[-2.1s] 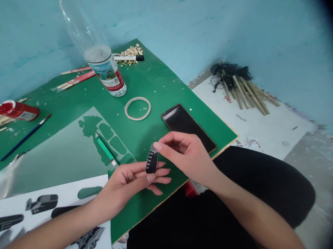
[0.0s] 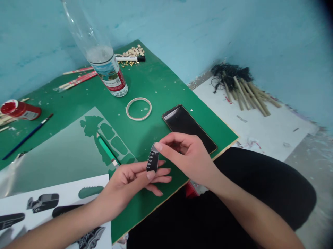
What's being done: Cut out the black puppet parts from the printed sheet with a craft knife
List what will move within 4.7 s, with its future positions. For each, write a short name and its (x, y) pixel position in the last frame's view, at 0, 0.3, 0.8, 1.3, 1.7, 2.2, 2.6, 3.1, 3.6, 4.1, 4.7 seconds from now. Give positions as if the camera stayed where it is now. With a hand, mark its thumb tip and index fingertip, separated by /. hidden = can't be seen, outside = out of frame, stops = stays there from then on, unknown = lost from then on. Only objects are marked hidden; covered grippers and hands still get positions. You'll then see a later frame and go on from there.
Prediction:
right hand: (153, 145)/(156, 151) (153, 146)/(156, 152) (153, 146)/(156, 152) (154, 146)/(156, 151) (151, 156)/(154, 155) (148, 161)/(153, 161) (148, 164)/(149, 162) (149, 161)/(149, 161) (149, 161)/(150, 162) (146, 162)/(148, 164) (151, 151)/(148, 155)

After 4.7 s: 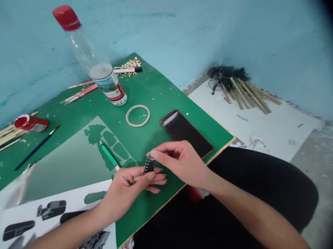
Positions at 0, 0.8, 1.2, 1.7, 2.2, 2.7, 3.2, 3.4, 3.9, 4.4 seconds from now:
black and gray paper puppet cutout: (149, 163) (150, 164) (149, 163) (150, 164) (147, 176) (151, 161) (151, 162) (151, 163) (147, 186) (163, 171)
left hand: (160, 172)/(164, 173) (160, 173)/(164, 175) (157, 170)/(162, 172) (156, 173)/(163, 173) (155, 174)/(153, 183) (155, 171)/(157, 165) (151, 178)/(150, 151) (150, 179)/(149, 151) (154, 185)/(163, 182) (143, 181)/(148, 185)
right hand: (149, 154)/(147, 158) (149, 153)/(154, 164) (154, 146)/(169, 167) (148, 158)/(153, 163) (141, 176)/(148, 175) (150, 152)/(157, 160) (151, 152)/(161, 162) (151, 152)/(160, 162) (148, 175)/(152, 185) (173, 151)/(183, 176)

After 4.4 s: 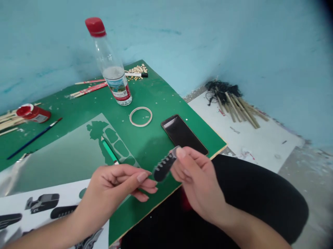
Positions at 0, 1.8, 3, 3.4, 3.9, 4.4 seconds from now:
black and gray paper puppet cutout: (165, 165) (159, 168) (156, 171) stops
right hand: (177, 147)/(183, 171) (162, 173)/(174, 181) (158, 178)/(171, 192) (161, 172)/(171, 192) (161, 175)/(172, 193) (160, 177)/(170, 194)

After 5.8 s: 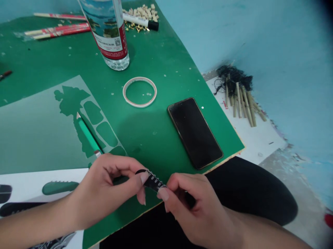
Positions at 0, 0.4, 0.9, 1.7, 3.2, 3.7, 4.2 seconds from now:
black and gray paper puppet cutout: (152, 181) (153, 181) (154, 181) (161, 174) (107, 227) (101, 195) (101, 195)
green craft knife: (89, 136) (89, 136) (89, 136) (89, 136) (89, 136) (98, 152) (153, 165)
left hand: (150, 174)/(151, 193) (151, 174)/(151, 192) (151, 172)/(150, 192) (145, 180)/(157, 177) (128, 181)/(121, 182) (135, 180)/(135, 170) unknown
right hand: (158, 190)/(171, 207) (159, 192)/(172, 209) (164, 188)/(168, 206) (187, 187)/(171, 176) unknown

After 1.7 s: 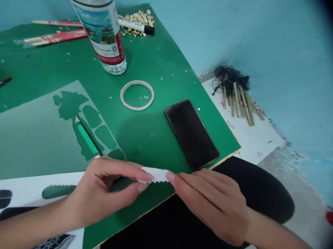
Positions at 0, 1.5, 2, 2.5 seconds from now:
black and gray paper puppet cutout: (156, 176) (106, 228) (99, 197) (99, 197)
green craft knife: (88, 140) (88, 140) (98, 154) (150, 166)
left hand: (143, 182)/(154, 179) (127, 183)/(120, 184) (134, 181)/(133, 172) unknown

